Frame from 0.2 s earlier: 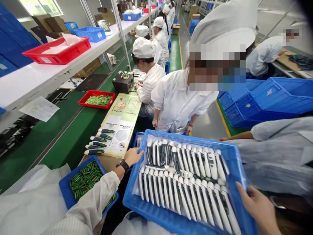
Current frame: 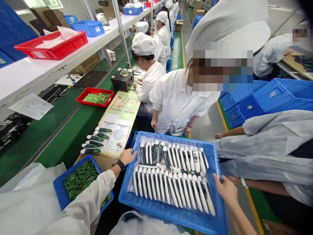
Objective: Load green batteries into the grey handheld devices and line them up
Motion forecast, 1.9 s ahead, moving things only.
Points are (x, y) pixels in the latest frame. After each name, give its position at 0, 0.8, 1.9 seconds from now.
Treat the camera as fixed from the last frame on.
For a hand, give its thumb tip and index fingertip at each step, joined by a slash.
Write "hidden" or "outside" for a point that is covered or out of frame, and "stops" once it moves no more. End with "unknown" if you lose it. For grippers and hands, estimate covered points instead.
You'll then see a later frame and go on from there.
large blue tray of handheld devices: (173, 178) (153, 153) (153, 153)
left hand: (136, 151)/(132, 156) (130, 136)/(126, 141) (129, 136)/(127, 140)
right hand: (213, 174)/(220, 185) (188, 152)/(189, 158) (184, 176)/(186, 180)

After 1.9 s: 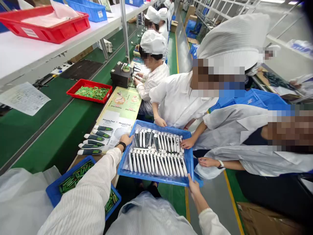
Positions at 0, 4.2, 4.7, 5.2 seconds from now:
grey and white handheld device: hidden hidden (131, 155) (139, 157)
right hand: (187, 174)/(187, 177) (159, 176)/(159, 179) (161, 175)/(161, 175) (155, 164)/(155, 163)

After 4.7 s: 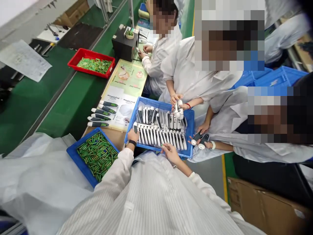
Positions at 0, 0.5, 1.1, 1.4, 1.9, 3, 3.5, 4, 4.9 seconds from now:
grey and white handheld device: (135, 129) (143, 127) (144, 128) (144, 129) (120, 143) (73, 204) (87, 165) (135, 138) (112, 149)
green battery: hidden hidden hidden hidden hidden hidden (109, 154) (139, 142) hidden
left hand: (140, 132)/(136, 130) (146, 123)/(145, 119) (156, 133)/(147, 125) (155, 135)/(149, 125) (126, 147)/(120, 140) (79, 195)/(72, 199) (86, 166)/(88, 157) (134, 134)/(135, 133) (85, 162)/(82, 164)
right hand: (162, 146)/(162, 147) (157, 134)/(157, 134) (158, 135)/(159, 134) (160, 137)/(156, 136) (138, 142)/(136, 146) (108, 168)/(110, 167) (109, 155)/(110, 154) (137, 149)/(134, 138) (117, 156)/(116, 152)

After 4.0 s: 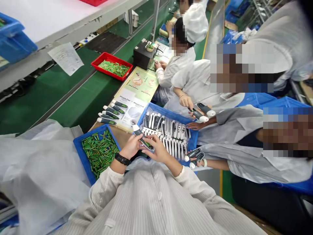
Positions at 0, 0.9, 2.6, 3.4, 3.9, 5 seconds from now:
small blue tray of green batteries: (99, 152) (101, 155) (139, 132) stops
grey and white handheld device: (143, 139) (116, 147) (97, 127) (107, 127) (113, 117) (130, 95)
row of grey and white handheld devices: (112, 113) (112, 113) (112, 113) (113, 114) (119, 108) (134, 86)
left hand: (143, 135)/(143, 134) (88, 156)/(85, 157) (97, 119)/(96, 124) (111, 131)/(108, 119) (118, 121)/(119, 110) (134, 97)/(133, 88)
right hand: (144, 149)/(142, 139) (119, 155)/(119, 151) (129, 149)/(126, 147) (107, 114)/(112, 102) (120, 105)/(117, 100) unknown

